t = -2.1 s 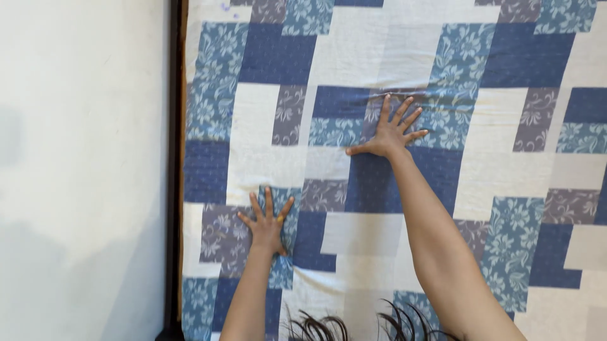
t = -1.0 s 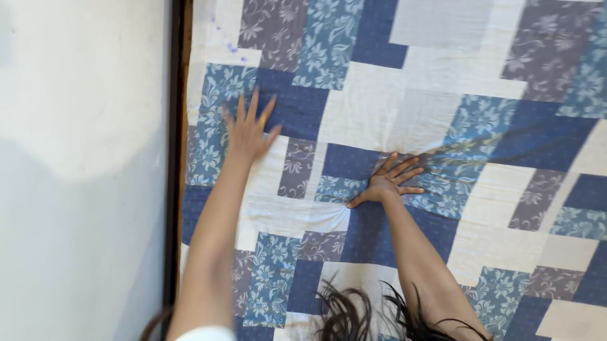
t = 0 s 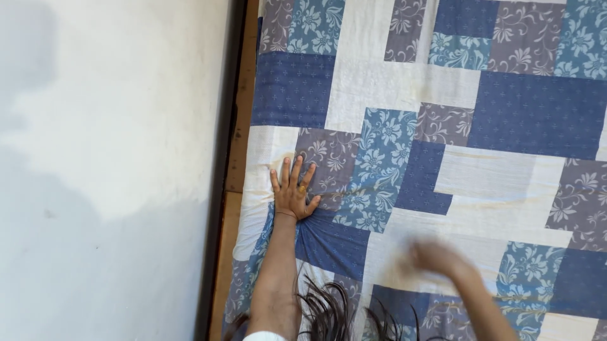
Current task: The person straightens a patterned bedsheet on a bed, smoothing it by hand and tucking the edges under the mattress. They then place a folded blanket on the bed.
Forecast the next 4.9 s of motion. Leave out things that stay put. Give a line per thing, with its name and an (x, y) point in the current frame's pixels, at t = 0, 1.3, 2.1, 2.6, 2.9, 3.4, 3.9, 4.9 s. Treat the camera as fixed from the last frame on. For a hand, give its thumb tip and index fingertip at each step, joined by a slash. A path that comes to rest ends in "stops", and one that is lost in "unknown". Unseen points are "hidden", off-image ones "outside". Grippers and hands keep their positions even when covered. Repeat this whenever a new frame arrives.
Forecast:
blue patchwork bedsheet: (422, 170) (422, 170) (407, 193) (399, 198) (384, 202) (395, 214) (388, 220) (389, 210)
left hand: (321, 194)/(313, 166) (271, 133)/(249, 127) (266, 141)/(261, 148) (247, 159)/(246, 153) (222, 153)/(224, 145) (239, 160)/(235, 159) (231, 165)/(233, 156) (230, 168)/(232, 154)
right hand: (399, 242)/(413, 231) (369, 135)/(398, 113) (371, 194)/(401, 177) (370, 196)/(400, 178) (369, 195)/(398, 177) (369, 196)/(398, 178) (367, 197)/(396, 179) (282, 145)/(291, 148)

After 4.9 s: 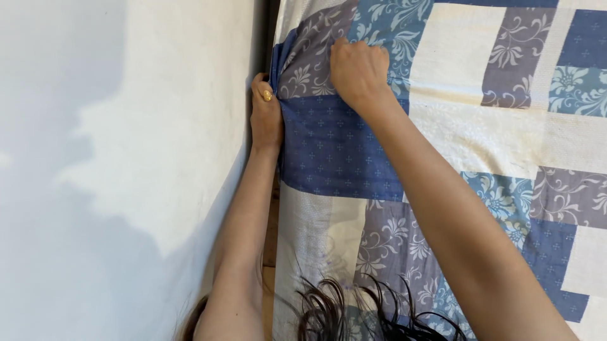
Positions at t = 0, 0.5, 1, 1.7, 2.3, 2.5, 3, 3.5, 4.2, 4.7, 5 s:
blue patchwork bedsheet: (446, 161) (439, 155) (435, 160) (442, 144) (437, 165) (446, 160) (451, 150) (480, 125) (480, 127) (479, 118) (461, 126)
left hand: (264, 87)/(263, 75) (263, 86)/(260, 72) (270, 87)/(267, 76) (274, 93)/(261, 77) (308, 138)/(318, 144) (308, 135)/(321, 138) (308, 107)/(301, 121) (315, 17)/(317, 33) (311, 13)/outside (309, 16)/(326, 40) (306, 50)/(307, 59)
right hand: (334, 50)/(343, 58) (303, 60)/(308, 42) (286, 51)/(288, 42) (417, 72)/(440, 42) (417, 73)/(439, 43) (415, 72)/(437, 39) (415, 72)/(437, 38) (411, 74)/(437, 39) (412, 74)/(438, 38) (410, 73)/(436, 39) (409, 75)/(433, 41)

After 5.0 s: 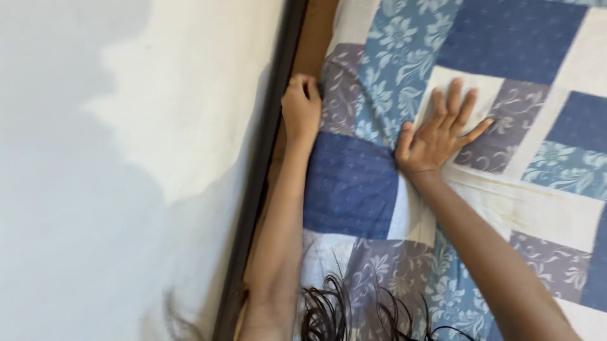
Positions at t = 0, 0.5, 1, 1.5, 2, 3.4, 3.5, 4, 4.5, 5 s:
blue patchwork bedsheet: (455, 170) (454, 178) (458, 176) (476, 134) stops
left hand: (317, 76)/(317, 83) (306, 137)/(317, 142) (303, 149)/(307, 166) (393, 219)/(374, 181) (387, 210)/(377, 174) (431, 301)/(408, 272) outside/(439, 336) outside/(431, 339) outside/(428, 332) outside
right hand: (412, 118)/(439, 89) (413, 116)/(439, 88) (413, 116)/(440, 86) (411, 118)/(438, 88) (402, 120)/(441, 85) (595, 252)/outside (599, 251)/outside outside outside outside

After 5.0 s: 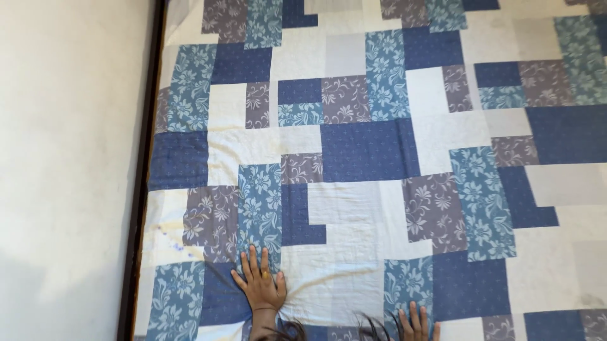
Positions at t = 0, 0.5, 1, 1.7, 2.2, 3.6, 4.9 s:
blue patchwork bedsheet: (375, 170) (375, 170) (375, 170) (375, 170) (375, 170) outside outside
left hand: (280, 272)/(264, 249) outside outside outside outside outside outside
right hand: (393, 324)/(400, 301) (389, 335)/(401, 310) (390, 329)/(400, 303) outside outside outside outside

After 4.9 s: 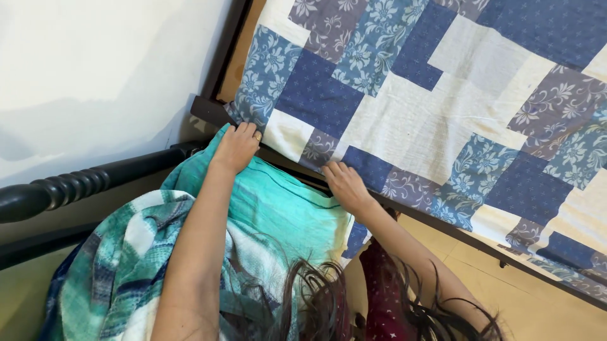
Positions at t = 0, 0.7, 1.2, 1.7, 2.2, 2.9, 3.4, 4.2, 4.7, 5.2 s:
blue patchwork bedsheet: (436, 104) (426, 109) (427, 116) (441, 130) (478, 120) (490, 145) (467, 153) (451, 156) (442, 153) (440, 150)
left hand: (257, 146)/(255, 139) (270, 132)/(259, 116) (231, 105)/(227, 100) (369, 165)/(372, 149) (435, 190)/(437, 187) (445, 238)/(443, 218) (443, 236)/(433, 206) (350, 171)/(347, 172) (364, 182)/(363, 174) (380, 184)/(363, 171)
right hand: (331, 181)/(327, 170) (308, 168)/(320, 145) (307, 165)/(320, 149) (444, 204)/(462, 199) (492, 225)/(491, 221) (471, 256)/(477, 239) (455, 247)/(475, 224) (409, 241)/(414, 219) (386, 220)/(391, 188) (384, 215)/(389, 187)

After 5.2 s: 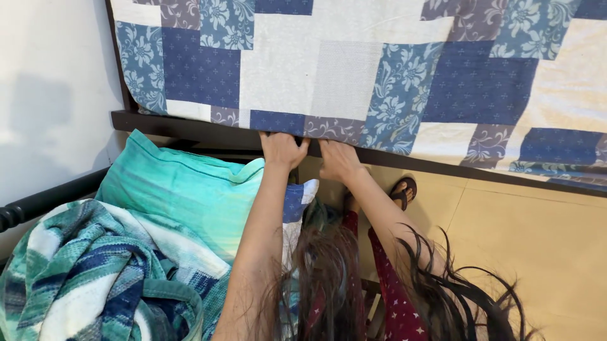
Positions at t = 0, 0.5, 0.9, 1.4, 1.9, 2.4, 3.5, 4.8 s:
blue patchwork bedsheet: (370, 76) (410, 63) (463, 51) (556, 65) (561, 73) (566, 57) outside outside
left hand: (308, 137)/(293, 129) (346, 158)/(336, 154) (502, 179)/(509, 163) (508, 191)/(520, 183) (530, 206)/(536, 169) (532, 199)/(537, 164) (526, 202)/(496, 187) outside
right hand: (324, 168)/(321, 137) (435, 175)/(438, 165) outside/(599, 183) outside/(588, 213) (560, 198)/(576, 180) (545, 187)/(563, 164) outside/(603, 179) outside

